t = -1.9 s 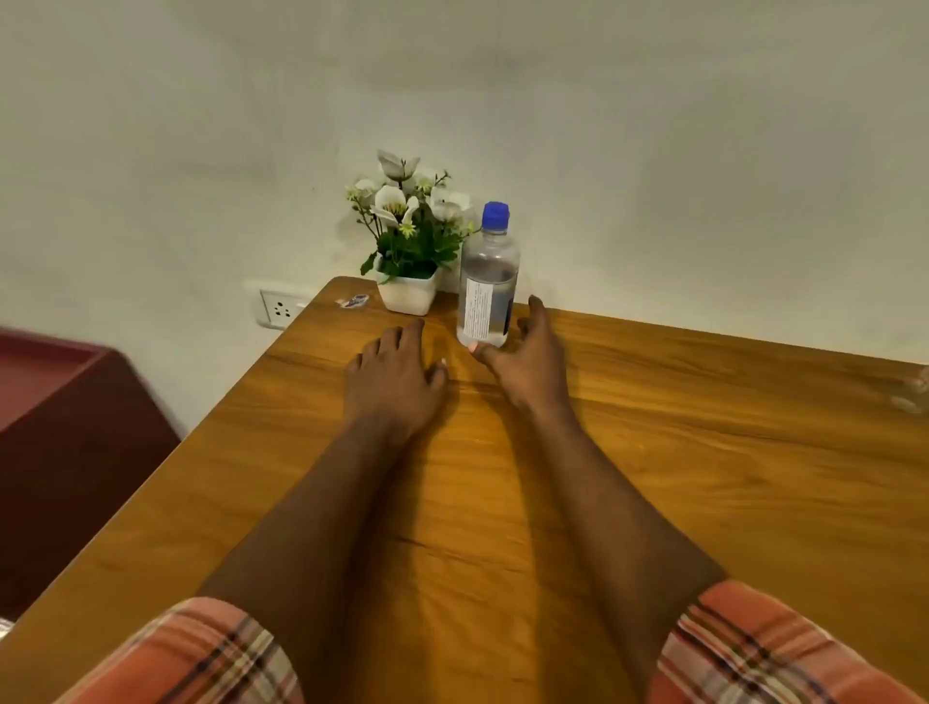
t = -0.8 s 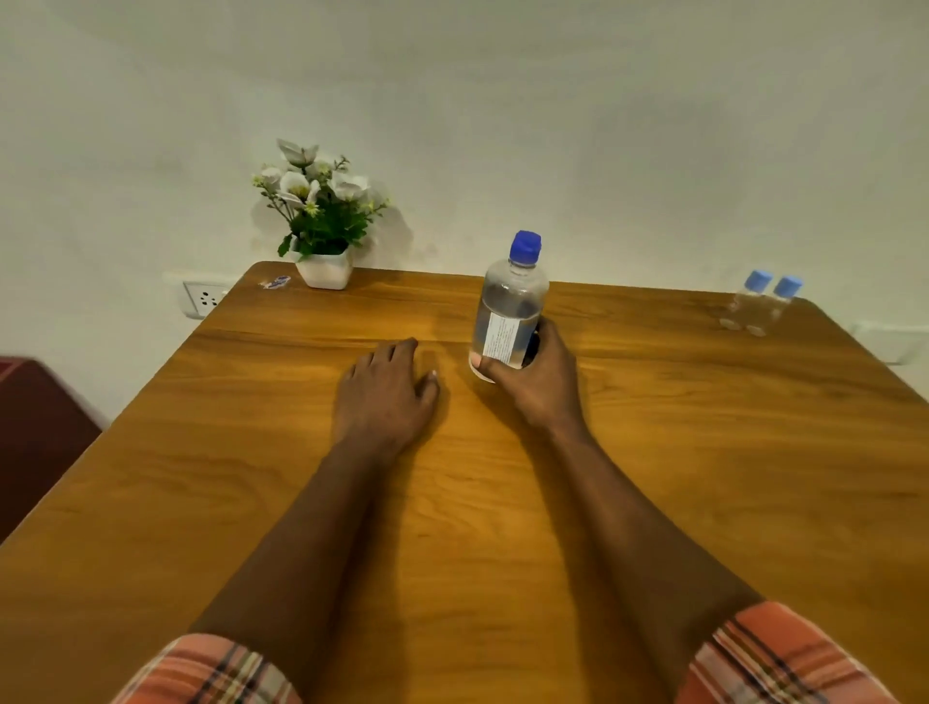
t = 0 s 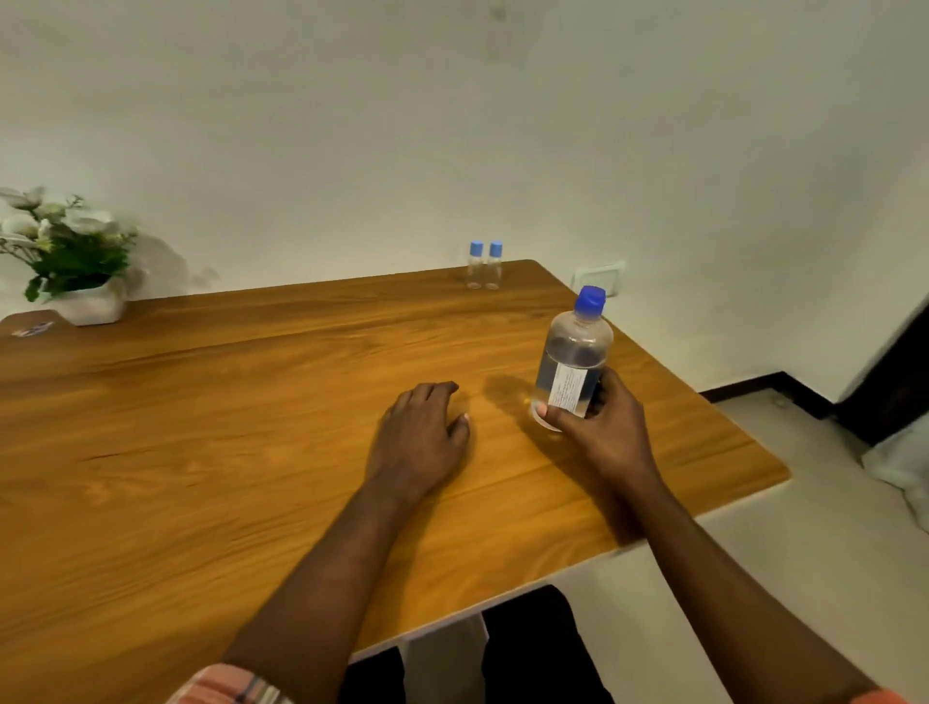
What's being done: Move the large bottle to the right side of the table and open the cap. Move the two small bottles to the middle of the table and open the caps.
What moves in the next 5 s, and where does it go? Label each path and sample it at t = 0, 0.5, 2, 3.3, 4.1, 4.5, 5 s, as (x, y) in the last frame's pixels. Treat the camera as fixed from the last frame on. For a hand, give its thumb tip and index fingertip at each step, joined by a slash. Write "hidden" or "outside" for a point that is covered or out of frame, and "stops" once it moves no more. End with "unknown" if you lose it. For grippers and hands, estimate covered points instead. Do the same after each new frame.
large clear labeled bottle: (570, 369) (624, 383) stops
dark blue bottle cap: (589, 300) (643, 314) (644, 322) (678, 377) (656, 422) stops
left hand: (468, 409)/(454, 379) (549, 415)/(537, 383) (615, 426)/(586, 378) (614, 426)/(588, 384) (608, 429)/(578, 379) (501, 408)/(486, 374) (439, 349)/(430, 327)
right hand: (537, 408)/(571, 364) (588, 419)/(628, 380) (610, 301)/(624, 289) (670, 388)/(679, 359) (654, 435)/(689, 409) (511, 453)/(520, 425) (481, 324)/(496, 310)

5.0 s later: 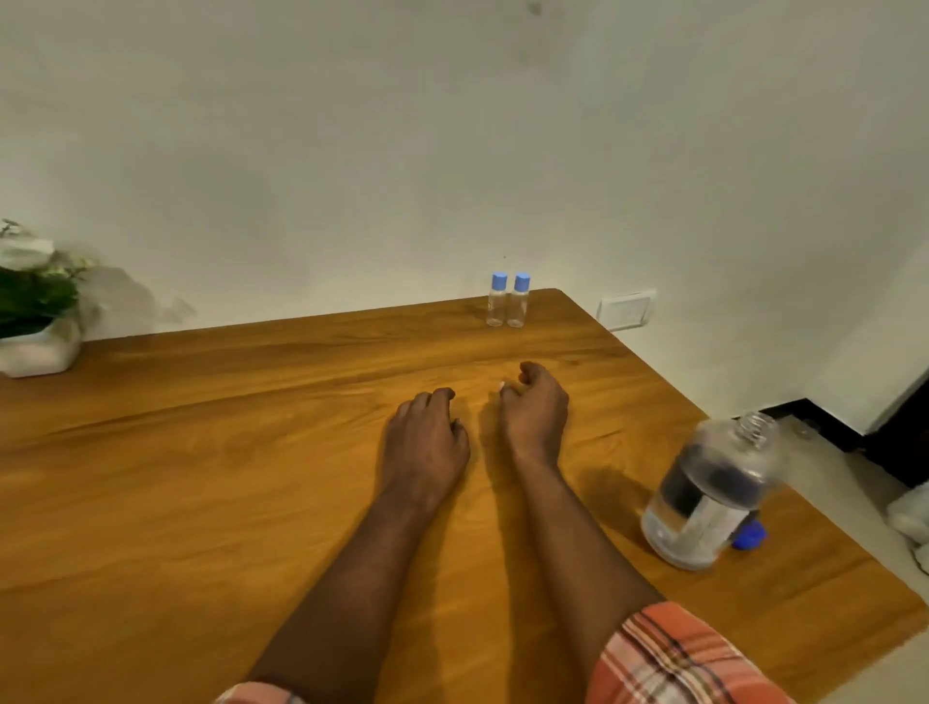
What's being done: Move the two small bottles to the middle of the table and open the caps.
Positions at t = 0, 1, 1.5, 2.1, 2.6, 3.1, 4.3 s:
small clear bottle: (517, 309) (507, 326) (472, 424) (435, 473) (393, 487) (404, 488) (403, 492)
small light blue cap: (521, 283) (510, 300) (474, 392) (448, 438) (434, 467) (443, 478) (450, 490)
left hand: (460, 416)/(448, 386) (460, 355)/(453, 339) (421, 441)/(414, 415) (421, 507)/(418, 464) (393, 505)/(381, 463) (391, 500)/(389, 462) (386, 504)/(391, 460)
right hand: (509, 381)/(526, 363) (502, 333)/(506, 328) (459, 440)/(477, 417) (420, 495)/(438, 472) (459, 434)/(444, 464) (438, 477)/(430, 452) (450, 446)/(452, 487)

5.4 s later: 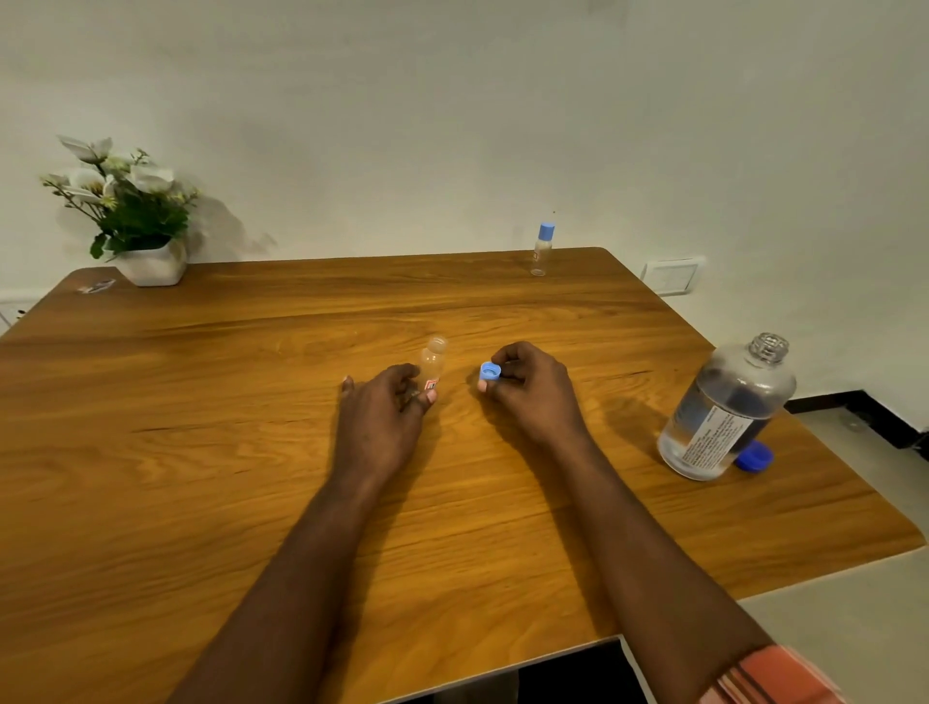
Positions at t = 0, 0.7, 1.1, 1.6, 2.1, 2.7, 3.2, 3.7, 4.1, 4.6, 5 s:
small light blue cap: (489, 373) (462, 380) stops
small clear bottle: (541, 258) (541, 258) (541, 258) (541, 258) (541, 258) (541, 258) (543, 259) (550, 302) (552, 364) (483, 417) (389, 423)
small light blue cap: (546, 232) (546, 232) (546, 232) (546, 232) (546, 232) (546, 232) (548, 233) (560, 271) (565, 334) (506, 387) (431, 411)
left hand: (432, 386)/(415, 364) (433, 386)/(412, 368) (431, 403)/(394, 360) (502, 435)/(503, 401) (536, 334)/(530, 311) (524, 271)/(511, 260) (525, 268)/(510, 256) (535, 316)/(527, 303) (536, 389)/(548, 382) (472, 447)/(480, 414) (388, 442)/(385, 398)
right hand: (479, 383)/(491, 361) (451, 389)/(472, 334) (475, 383)/(494, 328) (524, 363)/(529, 346) (552, 320)/(566, 305) (532, 263)/(558, 254) (533, 264)/(542, 260) (541, 307)/(551, 298) (544, 369)/(549, 362) (468, 432)/(488, 420) (438, 398)/(437, 396)

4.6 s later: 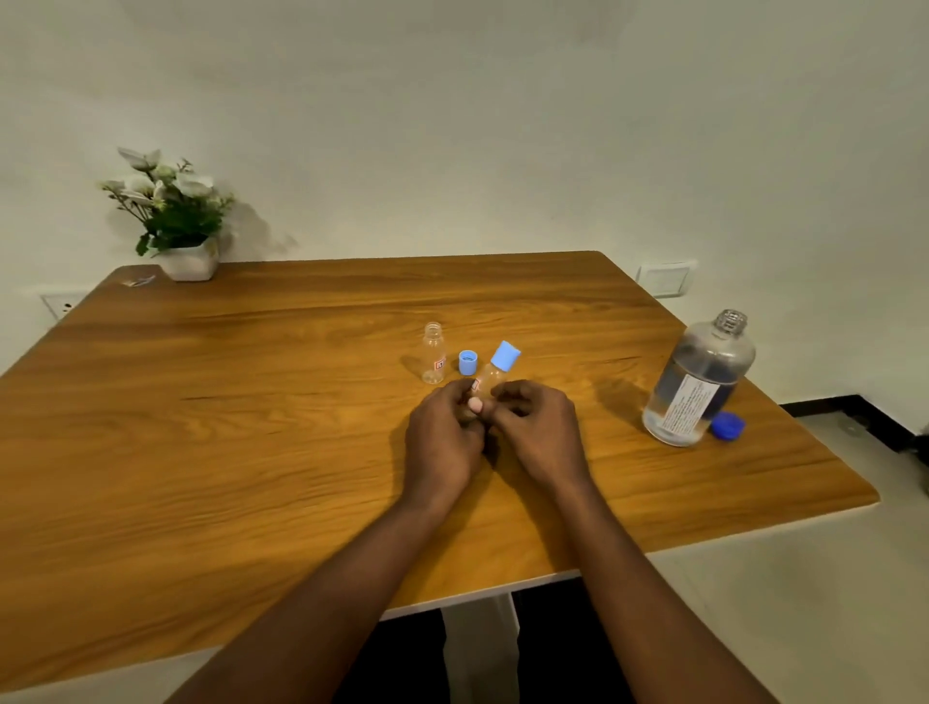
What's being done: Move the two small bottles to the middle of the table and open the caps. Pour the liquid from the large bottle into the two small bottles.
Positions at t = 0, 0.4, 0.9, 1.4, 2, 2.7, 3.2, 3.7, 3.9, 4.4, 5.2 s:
small clear bottle: (485, 386) (403, 391) (348, 392) (344, 396) (344, 396) (340, 395) (332, 383) (281, 373) (257, 374) (247, 379) (248, 380)
small light blue cap: (505, 356) (440, 376) (385, 374) (378, 378) (379, 385) (378, 389) (375, 373) (309, 377) (299, 375) (290, 383) (291, 385)
left hand: (475, 413)/(483, 385) (402, 409)/(399, 371) (348, 414)/(340, 381) (329, 412)/(331, 384) (325, 410)/(331, 379) (321, 407)/(331, 370) (314, 397)/(316, 369) (294, 388)/(277, 366) (272, 386)/(247, 369) (261, 391)/(230, 375) (350, 447)/(335, 398)
right hand: (472, 398)/(490, 391) (446, 368)/(445, 369) (387, 366)/(387, 380) (376, 380)/(381, 354) (383, 360)/(390, 395) (375, 390)/(374, 382) (381, 387)/(356, 350) (307, 390)/(308, 356) (296, 388)/(299, 358) (283, 393)/(295, 357) (369, 420)/(378, 381)

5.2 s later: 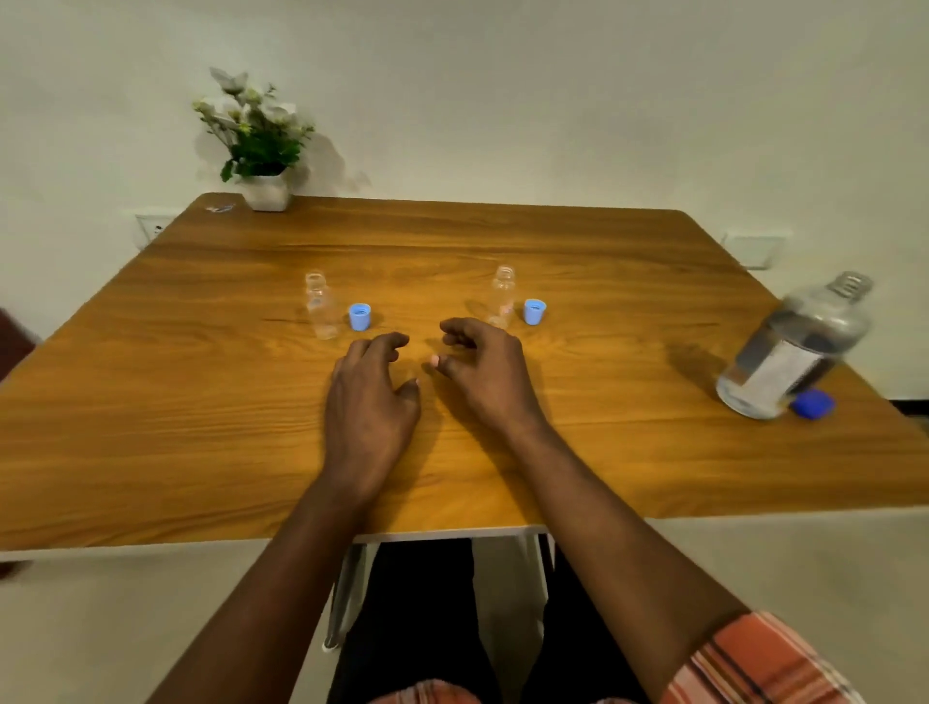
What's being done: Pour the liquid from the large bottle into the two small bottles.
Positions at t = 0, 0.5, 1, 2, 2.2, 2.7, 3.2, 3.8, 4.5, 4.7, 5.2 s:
large clear labeled bottle: (791, 350) (791, 350) (791, 350) (796, 346) (791, 349) (758, 351) (685, 347) (673, 343) (557, 335) (529, 334) (519, 333)
left hand: (415, 380)/(404, 331) (577, 402)/(576, 356) (643, 405)/(645, 363) (657, 400)/(656, 359) (654, 401)/(654, 360) (640, 401)/(639, 360) (583, 402)/(581, 360) (431, 371)/(422, 337) (432, 370)/(419, 338) (429, 369)/(417, 338) (355, 347)/(330, 325)
right hand: (434, 357)/(445, 320) (608, 387)/(618, 366) (749, 404)/(811, 392) (732, 357)/(829, 342) (729, 360)/(814, 345) (701, 366)/(782, 348) (632, 364)/(707, 335) (617, 362)/(686, 337) (508, 359)/(573, 322) (483, 359)/(548, 318) (472, 360)/(534, 319)

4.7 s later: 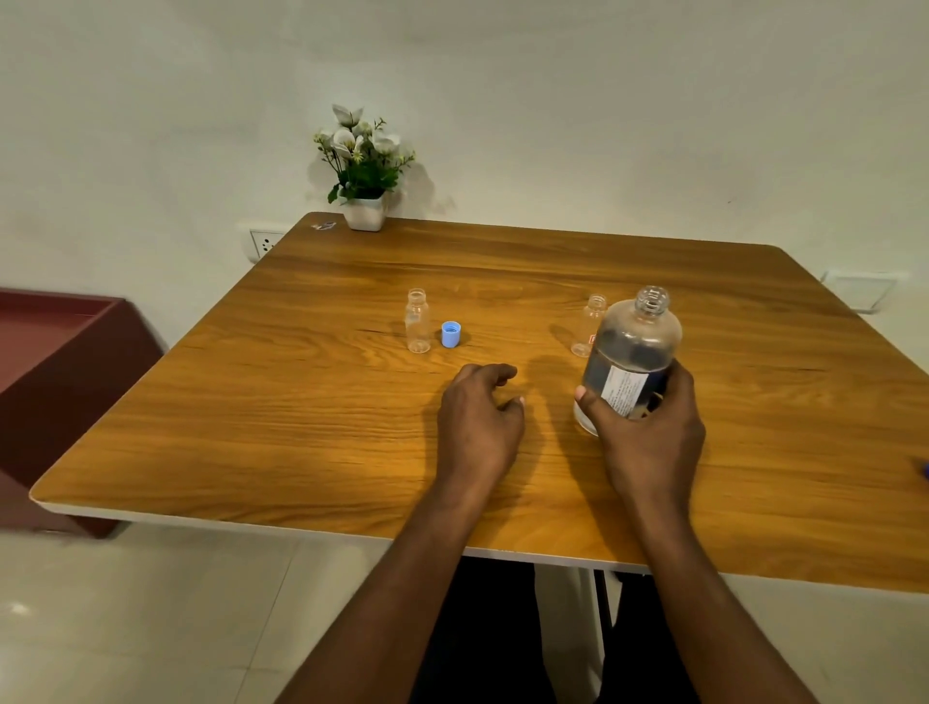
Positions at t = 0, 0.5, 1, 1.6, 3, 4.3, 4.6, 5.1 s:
large clear labeled bottle: (629, 366) (618, 364) (620, 363) (651, 374) (880, 425) (876, 444) (878, 441) (885, 436)
small clear bottle: (418, 322) (418, 322) (416, 320) (528, 374) (729, 406) (734, 431) stops
left hand: (520, 391)/(509, 359) (450, 364)/(428, 341) (433, 324)/(397, 306) (544, 389)/(520, 359) (741, 431)/(731, 391) (753, 451)/(748, 402) stops
right hand: (578, 387)/(648, 351) (568, 386)/(632, 350) (568, 385)/(635, 349) (598, 395)/(667, 358) (826, 464)/(913, 401) (867, 497)/(912, 408) (877, 492)/(914, 399) (887, 485)/(916, 392)

